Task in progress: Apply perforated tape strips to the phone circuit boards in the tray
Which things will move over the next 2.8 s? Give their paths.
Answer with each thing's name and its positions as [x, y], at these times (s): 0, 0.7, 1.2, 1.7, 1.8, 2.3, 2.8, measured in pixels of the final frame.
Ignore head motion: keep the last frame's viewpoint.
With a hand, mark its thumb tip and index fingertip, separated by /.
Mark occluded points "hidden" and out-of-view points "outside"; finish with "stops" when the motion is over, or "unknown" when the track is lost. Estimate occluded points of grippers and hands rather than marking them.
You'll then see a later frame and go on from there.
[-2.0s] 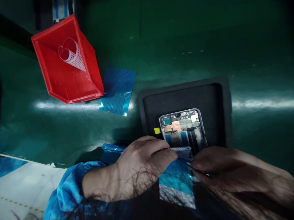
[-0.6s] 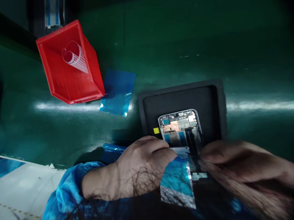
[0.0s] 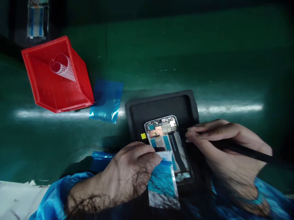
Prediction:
black tweezers: [230, 145] [228, 156] [234, 156] [216, 112] [211, 100] [198, 69] [227, 184]
blue and white tape sheet: [163, 180] [163, 181] [163, 181] [156, 198] [152, 213] outside [155, 195]
black tray with phone: [165, 144] [165, 144] [165, 144] [170, 99] [172, 78] outside hidden
black tray with phone: hidden hidden hidden hidden hidden [175, 186] [163, 171]
left hand: [156, 168]/[164, 164] [157, 168]/[163, 165] [157, 168]/[164, 166] [141, 168]/[149, 162] [135, 174]/[143, 166] [146, 194]/[151, 188] [153, 179]/[157, 170]
right hand: [192, 138]/[206, 141] [190, 143]/[198, 148] [189, 142]/[200, 146] unknown

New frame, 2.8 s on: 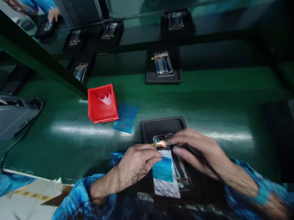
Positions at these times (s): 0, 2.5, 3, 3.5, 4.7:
black tweezers: [202, 159] hidden [193, 165] hidden [205, 147]
blue and white tape sheet: [164, 173] [166, 166] stops
black tray with phone: [168, 156] [171, 150] stops
left hand: [162, 161]/[165, 159] [158, 159]/[165, 157] [157, 158]/[165, 157] [156, 158]/[165, 159] [161, 159]/[164, 159]
right hand: [177, 149]/[170, 140] [186, 167]/[180, 160] [193, 169]/[187, 167] unknown

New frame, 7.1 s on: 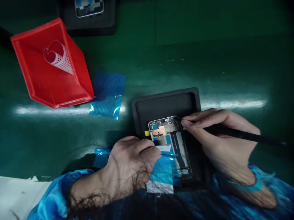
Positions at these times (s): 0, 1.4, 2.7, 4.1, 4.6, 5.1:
black tweezers: [232, 133] [215, 155] outside hidden [281, 200] outside
blue and white tape sheet: [161, 170] outside outside [177, 207] [176, 204] [175, 202]
black tray with phone: [168, 142] [185, 84] outside stops
stack of black trays with phone: hidden hidden [255, 145] [163, 159] stops
left hand: [154, 159]/[161, 155] [165, 218]/[172, 209] outside [164, 191]/[177, 185] [162, 187]/[173, 181] [162, 185]/[173, 183]
right hand: [189, 127]/[198, 128] [213, 137]/[205, 127] outside unknown

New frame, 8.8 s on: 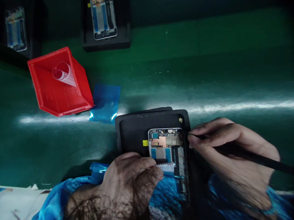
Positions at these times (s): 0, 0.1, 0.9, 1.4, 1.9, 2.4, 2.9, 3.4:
black tweezers: [241, 153] [241, 154] [235, 162] [238, 159] [240, 149] [239, 147] [237, 149] [238, 145]
right hand: [195, 144]/[212, 149] [194, 145]/[210, 150] [196, 149]/[201, 156] [196, 146]/[203, 153] [195, 142]/[210, 147] [193, 141]/[212, 145] [193, 143]/[211, 148] [193, 139]/[212, 144]

